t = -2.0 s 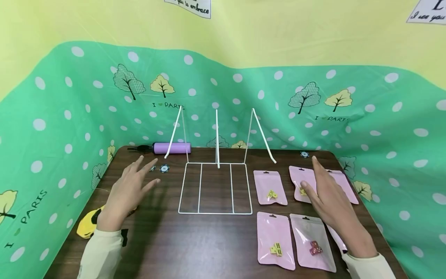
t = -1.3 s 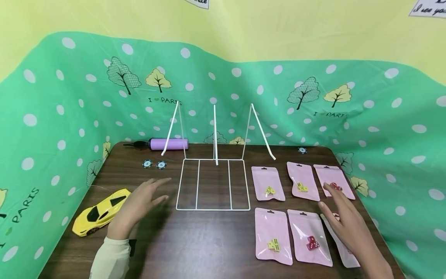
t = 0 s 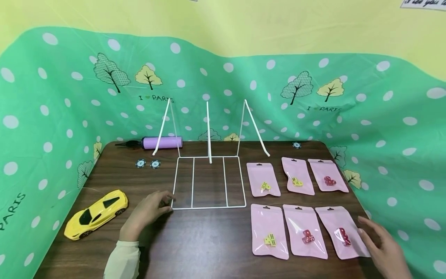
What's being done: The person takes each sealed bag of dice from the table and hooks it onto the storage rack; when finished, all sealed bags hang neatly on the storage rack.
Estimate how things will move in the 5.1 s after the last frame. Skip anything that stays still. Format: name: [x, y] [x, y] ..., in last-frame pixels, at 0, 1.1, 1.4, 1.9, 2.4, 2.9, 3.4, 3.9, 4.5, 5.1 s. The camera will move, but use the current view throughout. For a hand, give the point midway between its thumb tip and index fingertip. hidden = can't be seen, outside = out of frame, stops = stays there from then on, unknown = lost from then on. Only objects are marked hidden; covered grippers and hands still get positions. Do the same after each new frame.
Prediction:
pink bag of red dice: [341, 232] [341, 232] [341, 232] [341, 232] [342, 232] [344, 232] [348, 224] [337, 212] [326, 197] [307, 195]
right hand: [369, 223] [381, 242] [380, 242] unknown

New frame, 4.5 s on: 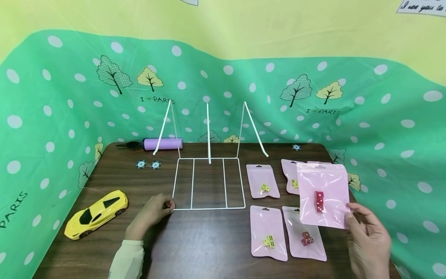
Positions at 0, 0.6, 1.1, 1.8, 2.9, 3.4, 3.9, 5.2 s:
pink bag of red dice: [323, 195] [304, 191] [297, 186] [267, 186] [221, 178] [203, 176] [182, 178] [164, 175]
left hand: [178, 212] [178, 212] [178, 212] [179, 212] [157, 205] [141, 210] [135, 217] [132, 220]
right hand: [355, 208] [334, 204] [326, 201] [300, 198] [256, 185] [237, 184] [217, 184] [196, 178]

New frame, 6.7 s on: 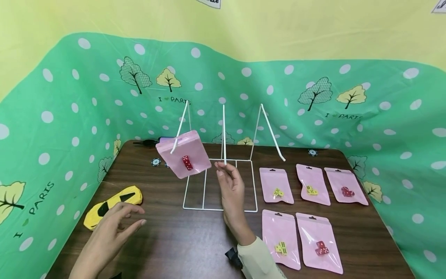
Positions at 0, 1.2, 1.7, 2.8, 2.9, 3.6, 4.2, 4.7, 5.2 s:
left hand: [150, 220] [157, 219] [159, 218] [167, 217] [168, 218] [178, 218] [186, 213] stops
right hand: [225, 169] [241, 175] [253, 181] [303, 207] [308, 211] [343, 231] [357, 252] [353, 256] [351, 256]

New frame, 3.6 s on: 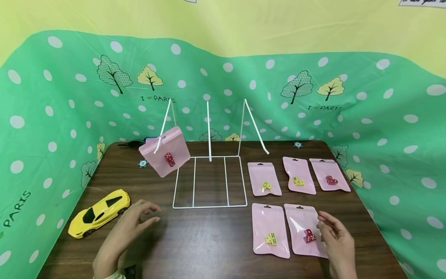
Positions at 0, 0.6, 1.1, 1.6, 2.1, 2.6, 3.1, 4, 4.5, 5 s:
pink bag of red dice: [305, 230] [305, 230] [305, 230] [305, 230] [306, 233] [305, 234] [313, 235] [321, 218] [322, 210] [321, 202]
left hand: [166, 218] [175, 213] [178, 211] [178, 211] [179, 210] [179, 210] [179, 210] [179, 210] [180, 209] [173, 212]
right hand: [328, 218] [342, 237] [339, 241] [337, 241] [334, 239] [334, 242] [340, 242] [346, 225] [347, 217] [345, 208]

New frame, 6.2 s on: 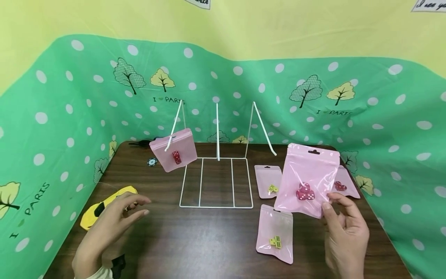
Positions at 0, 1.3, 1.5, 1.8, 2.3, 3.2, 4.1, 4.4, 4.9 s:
pink bag of red dice: [308, 181] [201, 176] [188, 178] [177, 177] [172, 176] [174, 170] [177, 151] [176, 145] [176, 145]
left hand: [156, 209] [152, 215] [151, 215] [150, 216] [148, 218] [147, 217] [147, 219] [147, 218] [153, 218]
right hand: [335, 198] [234, 186] [222, 187] [211, 186] [204, 183] [204, 178] [203, 159] [208, 158] [221, 163]

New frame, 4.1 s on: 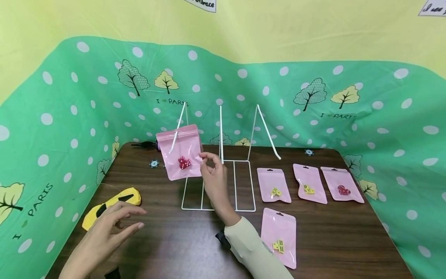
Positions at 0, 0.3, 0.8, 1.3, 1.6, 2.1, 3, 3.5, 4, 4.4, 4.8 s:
left hand: [149, 221] [150, 221] [156, 220] [164, 217] [170, 215] [185, 214] [191, 211] stops
right hand: [206, 161] [211, 160] [224, 165] [242, 172] [251, 180] [272, 194] [301, 216] [314, 236] [312, 252] [310, 253] [306, 253]

